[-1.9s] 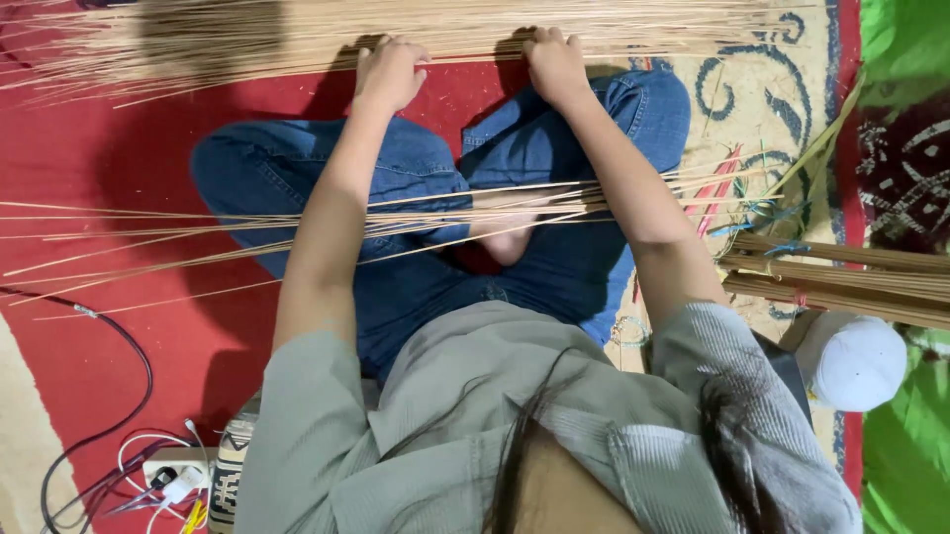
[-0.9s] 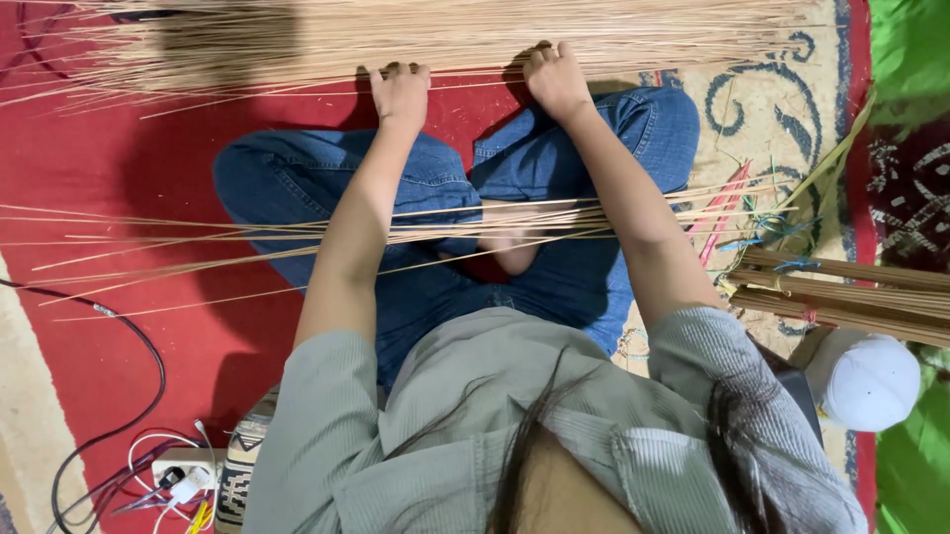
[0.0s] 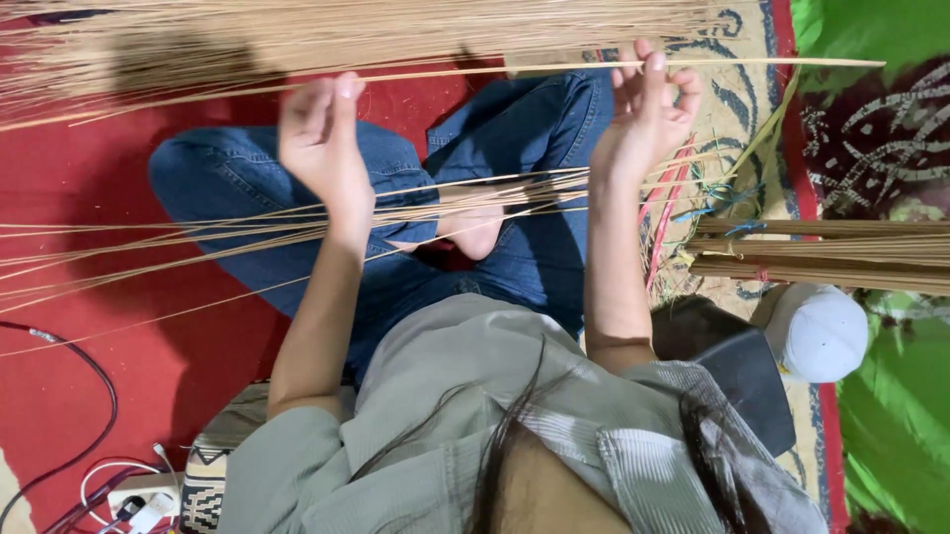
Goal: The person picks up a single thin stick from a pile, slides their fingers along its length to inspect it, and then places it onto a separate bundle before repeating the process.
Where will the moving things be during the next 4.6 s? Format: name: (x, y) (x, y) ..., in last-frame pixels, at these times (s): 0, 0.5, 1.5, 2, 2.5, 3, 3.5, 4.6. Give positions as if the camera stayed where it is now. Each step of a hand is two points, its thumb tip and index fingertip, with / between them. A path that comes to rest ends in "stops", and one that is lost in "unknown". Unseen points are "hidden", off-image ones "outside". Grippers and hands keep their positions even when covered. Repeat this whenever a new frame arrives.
long thin tan stick: (408, 76) (271, 142) (200, 137) (193, 144) (189, 148) (184, 164) (181, 181) (186, 152)
left hand: (346, 86)/(332, 86) (457, 131)/(457, 122) (418, 125)/(431, 130) (420, 127)/(435, 129) (422, 131)/(434, 132) (429, 137)/(443, 137) (425, 137)/(435, 138) (422, 134)/(439, 138)
right hand: (658, 62)/(673, 75) (586, 124)/(584, 123) (631, 148)/(617, 124) (612, 148)/(617, 114) (626, 143)/(615, 119) (627, 131)/(615, 141) (600, 134)/(594, 144) (599, 152)/(595, 140)

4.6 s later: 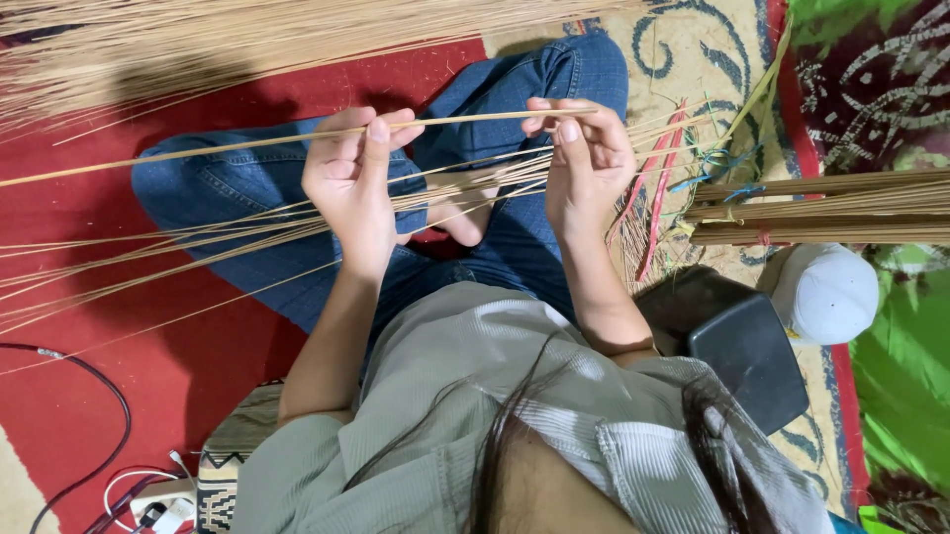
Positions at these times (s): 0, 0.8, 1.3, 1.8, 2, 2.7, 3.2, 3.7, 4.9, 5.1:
long thin tan stick: (131, 162) (136, 168) (136, 168) (130, 179) (111, 190) (90, 156) (168, 145) (285, 165) (380, 149) (397, 138)
left hand: (379, 123)/(399, 126) (373, 128)/(371, 118) (374, 127)/(391, 135) (391, 130)/(407, 139) (401, 133)/(400, 124) (413, 137)/(412, 121) (373, 119)/(384, 103) (431, 136)/(445, 127) (464, 149)/(476, 134) (421, 135)/(430, 113)
right hand: (565, 126)/(560, 114) (537, 126)/(535, 125) (600, 110)/(580, 111) (598, 107)/(596, 108) (593, 104)/(598, 105) (633, 118)/(585, 120) (680, 94)/(643, 77) (549, 116)/(565, 120) (565, 149)/(589, 161) (623, 134)/(646, 158)

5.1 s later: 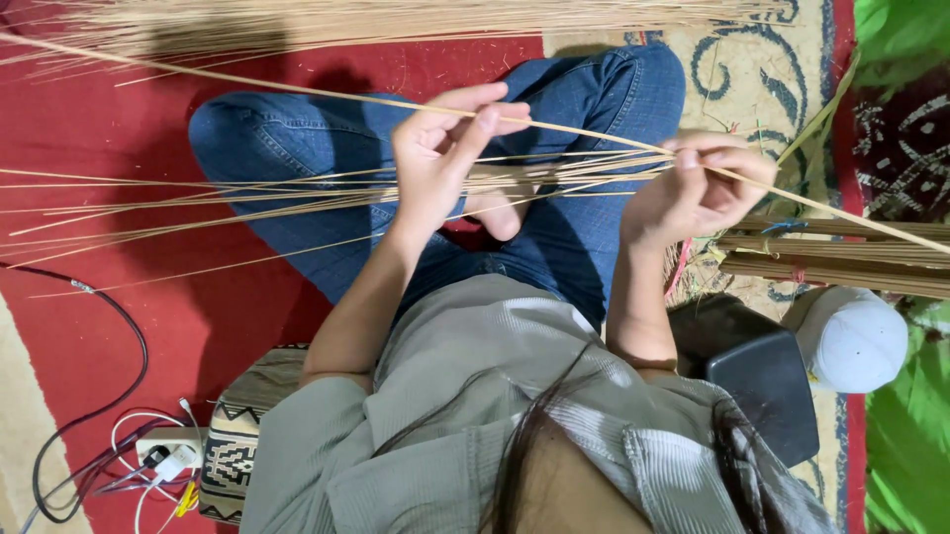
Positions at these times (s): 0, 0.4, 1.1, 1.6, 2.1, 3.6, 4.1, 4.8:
long thin tan stick: (468, 114) (479, 108) (491, 110) (561, 118) (632, 168) (792, 221) (790, 200) (804, 189)
left hand: (495, 114)/(506, 94) (463, 103)/(477, 84) (449, 96)/(464, 69) (461, 96)/(483, 68) (496, 117)/(518, 86) (423, 91)/(439, 49) (389, 87)/(435, 72) (366, 95)/(403, 66)
right hand: (692, 141)/(713, 167) (675, 141)/(699, 158) (701, 154)/(717, 164) (648, 133)/(659, 146) (603, 150)/(616, 161) (624, 122)/(631, 139) (602, 119)/(607, 137) (604, 110)/(610, 122)

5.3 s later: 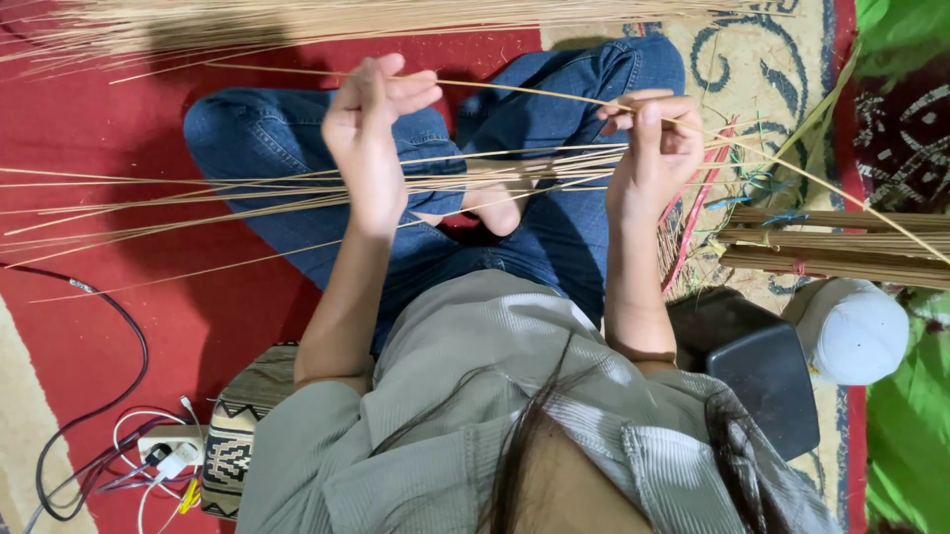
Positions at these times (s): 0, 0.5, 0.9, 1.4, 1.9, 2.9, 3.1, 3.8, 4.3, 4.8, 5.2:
long thin tan stick: (690, 126) (656, 131) (583, 117) (502, 119) (564, 124) (507, 116) (501, 98) (486, 120) (364, 92) (292, 115) (267, 86)
left hand: (368, 67)/(415, 77) (473, 103)/(505, 102) (425, 85)/(462, 85) (471, 103)/(500, 111) (450, 107)/(487, 109) (462, 105)/(494, 109) (390, 83)/(431, 88) (469, 105)/(505, 113) (355, 77)/(394, 77) (469, 97)/(502, 110) (406, 78)/(446, 89)
right hand: (647, 104)/(637, 115) (599, 109)/(593, 133) (601, 111)/(595, 129) (591, 112)/(589, 131) (569, 111)/(562, 131) (581, 107)/(589, 111) (640, 92)/(650, 92) (588, 111)/(602, 116) (666, 91)/(678, 91) (605, 106)/(621, 113) (639, 100)/(657, 97)

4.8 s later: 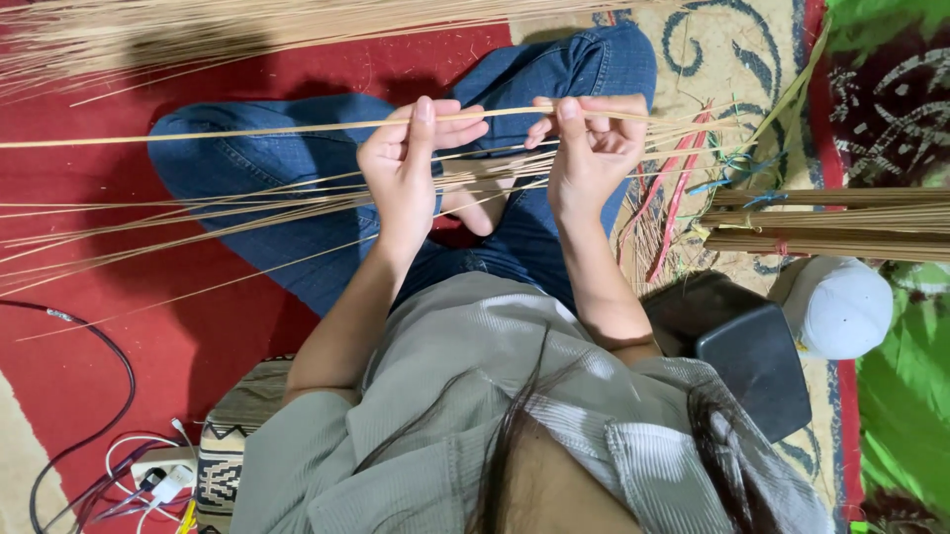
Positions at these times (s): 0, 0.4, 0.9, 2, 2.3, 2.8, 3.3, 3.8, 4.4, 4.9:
long thin tan stick: (245, 133) (215, 105) (188, 134) (158, 115) (160, 120) (159, 133) (165, 118) (178, 124) (186, 137) (185, 143)
left hand: (427, 103)/(464, 113) (360, 87)/(405, 95) (437, 100)/(472, 108) (398, 94)/(457, 97) (394, 93)/(442, 88) (431, 110)/(448, 104) (425, 103)/(443, 99) (408, 96)/(430, 91) (420, 109)/(439, 103) (418, 109)/(436, 103)
right hand: (568, 103)/(585, 109) (602, 94)/(620, 90) (577, 96)/(598, 99) (641, 92)/(606, 90) (638, 101)/(601, 85) (594, 120)/(594, 100) (578, 122)/(582, 105) (613, 101)/(613, 89) (608, 102)/(601, 101) (570, 116)/(572, 124)

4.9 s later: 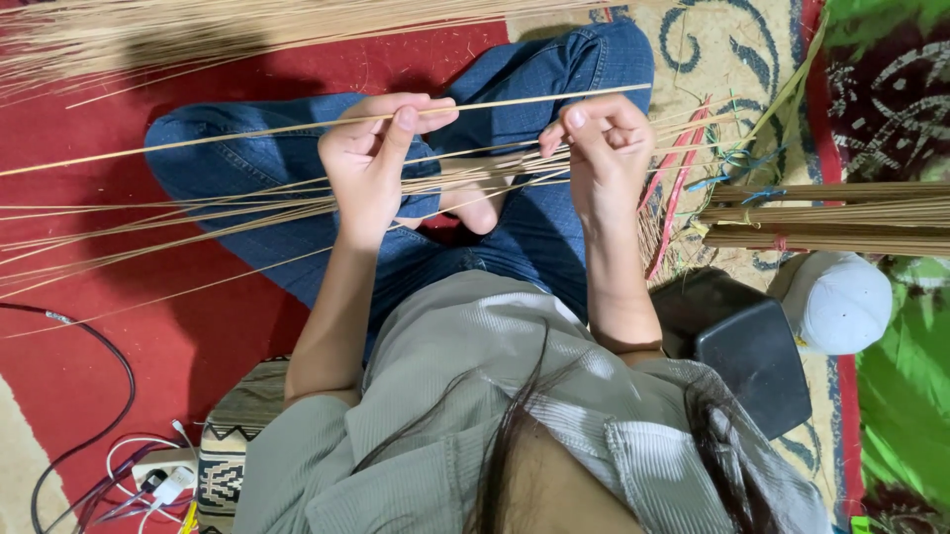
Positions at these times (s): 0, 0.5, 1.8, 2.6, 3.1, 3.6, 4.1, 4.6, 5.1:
long thin tan stick: (181, 144) (218, 125) (297, 171) (291, 163) (290, 172) (287, 150) (288, 159) (325, 170) (301, 164)
small bunch of thin tan sticks: (307, 200) (307, 200) (307, 200) (307, 200) (303, 182) (293, 153) (295, 160) (319, 172) (299, 163)
left hand: (414, 108)/(432, 101) (412, 100)/(426, 89) (387, 153)/(384, 175) (428, 148)/(402, 148) (429, 170)/(409, 172) (419, 146)/(398, 146) (405, 152)/(398, 155) (423, 158)/(393, 176) (417, 159)/(395, 162)
right hand: (568, 113)/(570, 121) (604, 92)/(592, 89) (571, 123)/(568, 117) (562, 134)/(565, 133) (544, 145)/(549, 143) (542, 154)/(547, 152) (543, 157)/(551, 147) (554, 130)/(561, 126) (542, 161)/(554, 156)

